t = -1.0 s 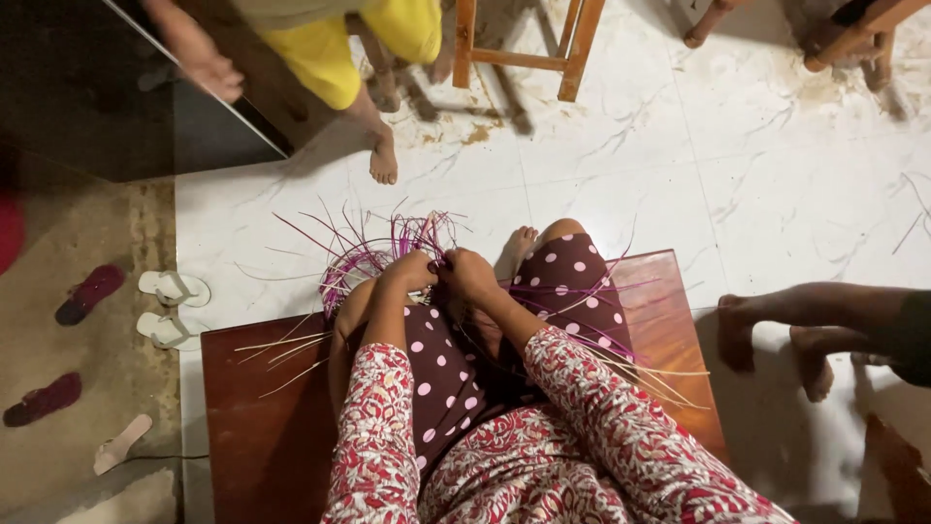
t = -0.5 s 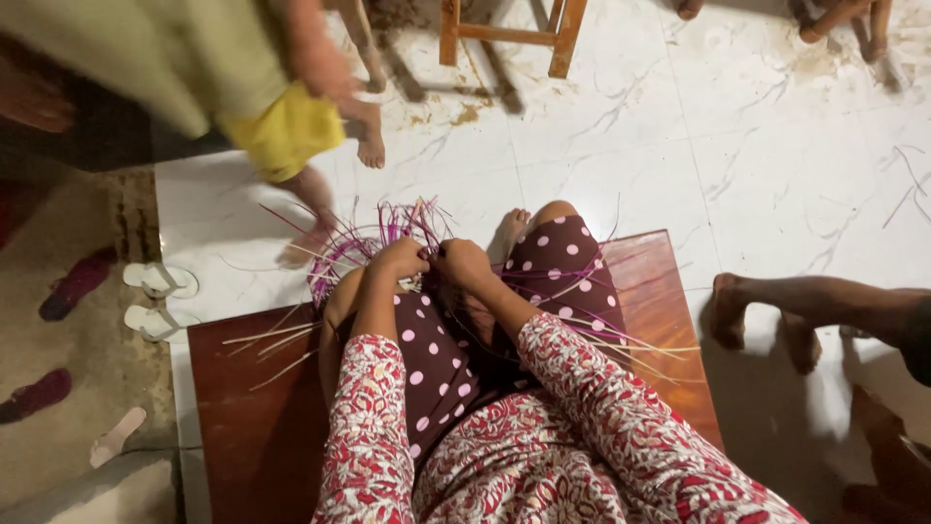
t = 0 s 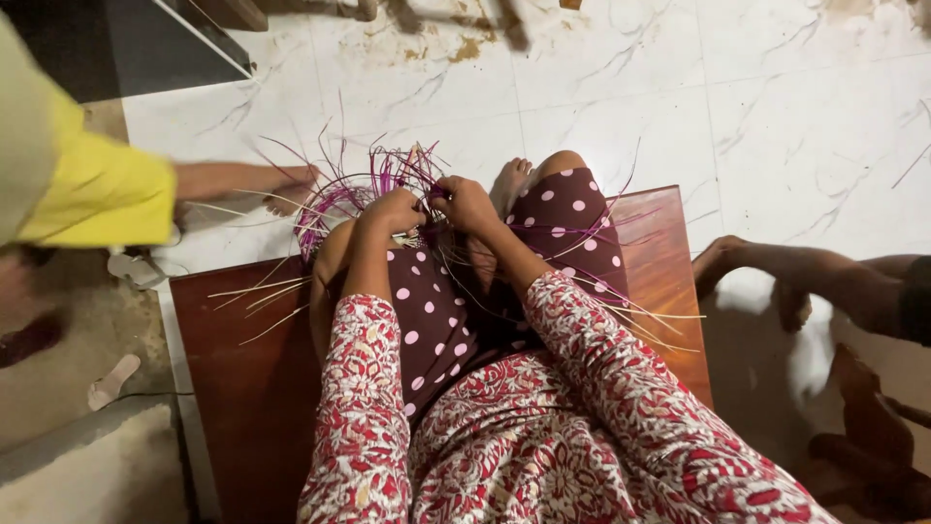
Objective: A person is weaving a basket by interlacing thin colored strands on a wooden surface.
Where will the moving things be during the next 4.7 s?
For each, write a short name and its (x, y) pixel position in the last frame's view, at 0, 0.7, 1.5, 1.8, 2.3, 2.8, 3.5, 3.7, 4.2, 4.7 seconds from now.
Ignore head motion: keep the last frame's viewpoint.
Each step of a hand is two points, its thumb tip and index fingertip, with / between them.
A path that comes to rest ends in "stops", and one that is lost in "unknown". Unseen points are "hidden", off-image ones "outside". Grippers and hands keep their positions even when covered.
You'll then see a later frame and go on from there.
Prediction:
right hand: (429, 207)/(435, 200) (432, 228)/(440, 224) (440, 217)/(445, 222) (415, 205)/(422, 209) (432, 207)/(436, 204) (431, 207)/(436, 206) (419, 225)/(428, 231) (422, 230)/(438, 229) (415, 205)/(421, 210) (422, 206)/(431, 204)

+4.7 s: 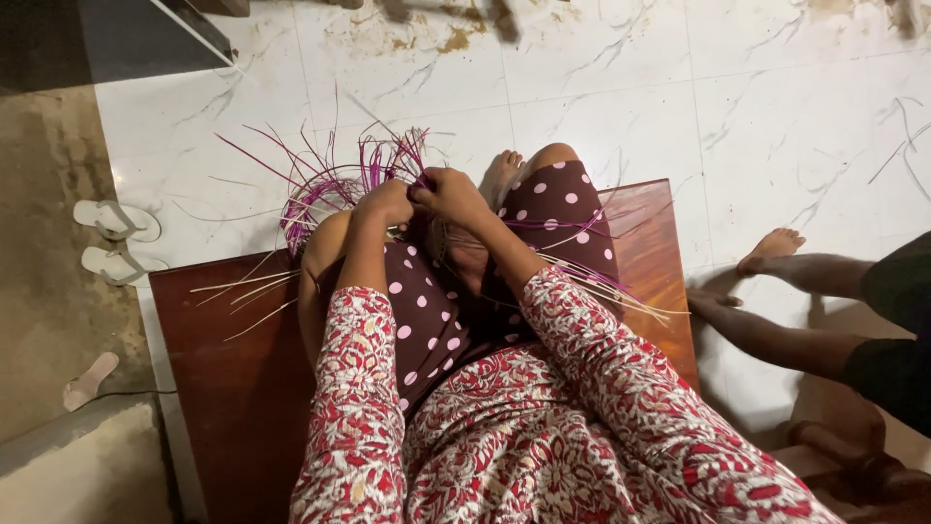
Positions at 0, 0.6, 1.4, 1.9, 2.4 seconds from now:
right hand: (414, 196)/(423, 194) (423, 199)/(426, 196) (423, 203)/(428, 202) (417, 206)/(424, 212) (426, 221)/(431, 212)

